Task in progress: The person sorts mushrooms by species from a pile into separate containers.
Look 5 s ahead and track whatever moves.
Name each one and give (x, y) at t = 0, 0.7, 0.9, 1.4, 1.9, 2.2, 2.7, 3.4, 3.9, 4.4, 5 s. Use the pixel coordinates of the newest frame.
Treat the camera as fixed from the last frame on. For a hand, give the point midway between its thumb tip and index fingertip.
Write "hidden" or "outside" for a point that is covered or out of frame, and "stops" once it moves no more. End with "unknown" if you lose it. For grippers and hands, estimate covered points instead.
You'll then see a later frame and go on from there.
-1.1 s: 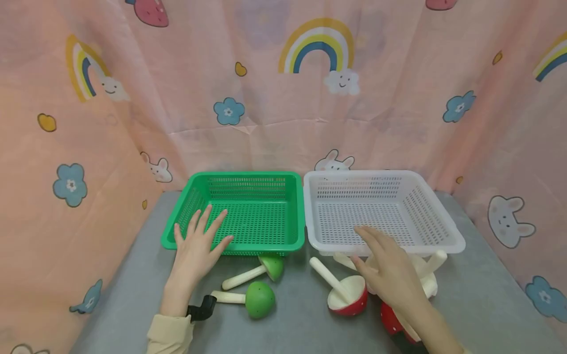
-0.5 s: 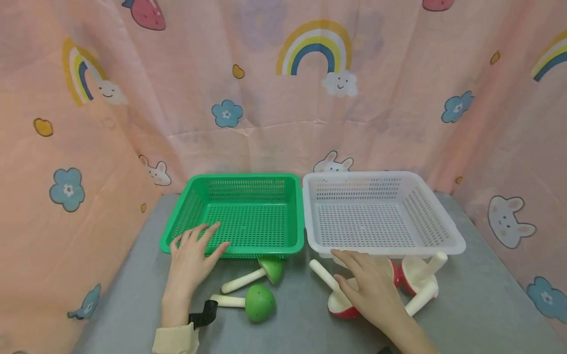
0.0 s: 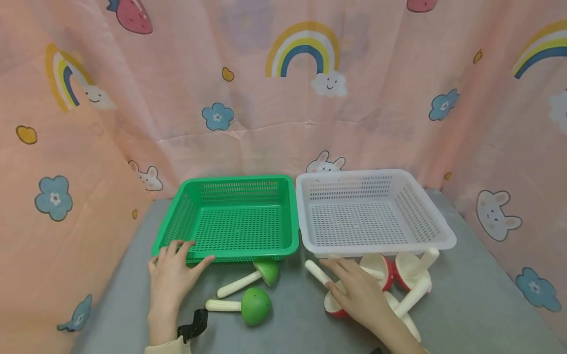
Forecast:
red-capped toy mushroom: (330, 289) (330, 289) (330, 289) (327, 290) (323, 287) (317, 281) (304, 265) (280, 229) (266, 221) (261, 226) (261, 238)
right hand: (331, 272) (326, 275) (328, 275) (327, 276) (322, 271) (319, 264) (305, 247) (280, 211) (267, 203) (264, 213) (264, 220)

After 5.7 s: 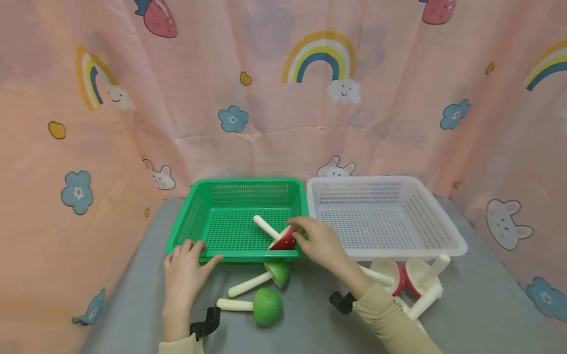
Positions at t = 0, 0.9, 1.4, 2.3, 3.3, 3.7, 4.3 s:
red-capped toy mushroom: (379, 275) (379, 275) (379, 275) (379, 275) (371, 277) (368, 278) (354, 266)
right hand: (298, 229) (348, 256) (366, 270) (364, 269) (369, 272) (365, 273) (352, 257)

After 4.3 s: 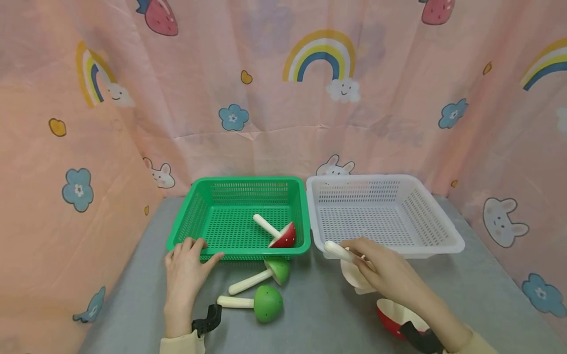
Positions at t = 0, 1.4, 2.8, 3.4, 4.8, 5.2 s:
red-capped toy mushroom: (355, 262) (290, 203) (276, 211) stops
right hand: (352, 255) (291, 196) (274, 212) (282, 214) (345, 243) (367, 265)

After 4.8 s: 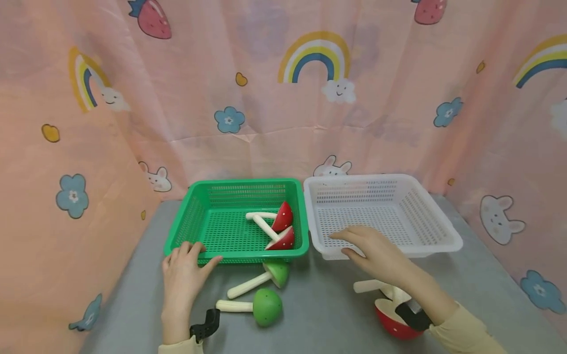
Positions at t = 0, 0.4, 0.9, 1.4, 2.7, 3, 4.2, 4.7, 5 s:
red-capped toy mushroom: (397, 313) (397, 313) (397, 313) (397, 309) (380, 306) (368, 300) (301, 248) (276, 236) (262, 231)
right hand: (343, 244) (365, 265) (380, 296) (390, 321) (381, 339) (370, 339) (318, 256) (293, 237) (276, 229)

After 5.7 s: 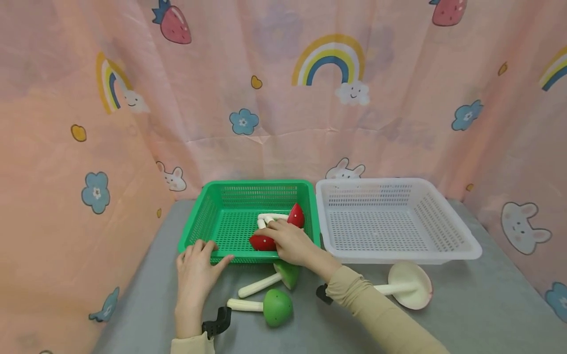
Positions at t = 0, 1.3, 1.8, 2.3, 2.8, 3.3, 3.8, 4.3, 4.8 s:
red-capped toy mushroom: (404, 286) (404, 286) (404, 286) (404, 286) (404, 286) (404, 286) (400, 285) (395, 287) (383, 286)
right hand: (272, 237) (303, 241) (339, 247) (374, 258) (389, 277) (390, 285) (391, 288) (386, 286) (375, 289)

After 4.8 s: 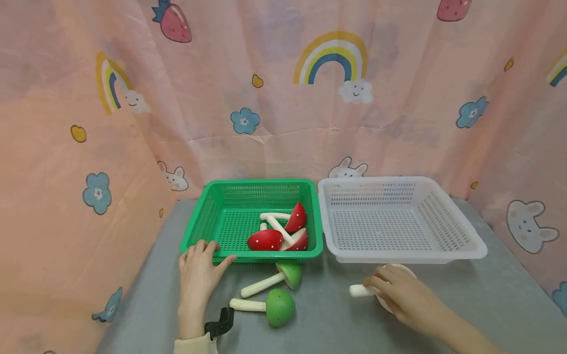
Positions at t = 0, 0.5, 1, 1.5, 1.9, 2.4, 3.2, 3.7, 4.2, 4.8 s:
red-capped toy mushroom: (385, 288) (374, 278) (357, 256) (331, 225) (310, 211) (290, 201) (276, 207) (277, 200) stops
left hand: (237, 254) (238, 254) (237, 253) (237, 253) (237, 253) (236, 253) (236, 252) (237, 252) (237, 252) (249, 248)
right hand: (378, 289) (364, 278) (350, 265) (330, 237) (311, 218) (292, 208) (272, 216) (277, 215) (303, 216) (330, 224)

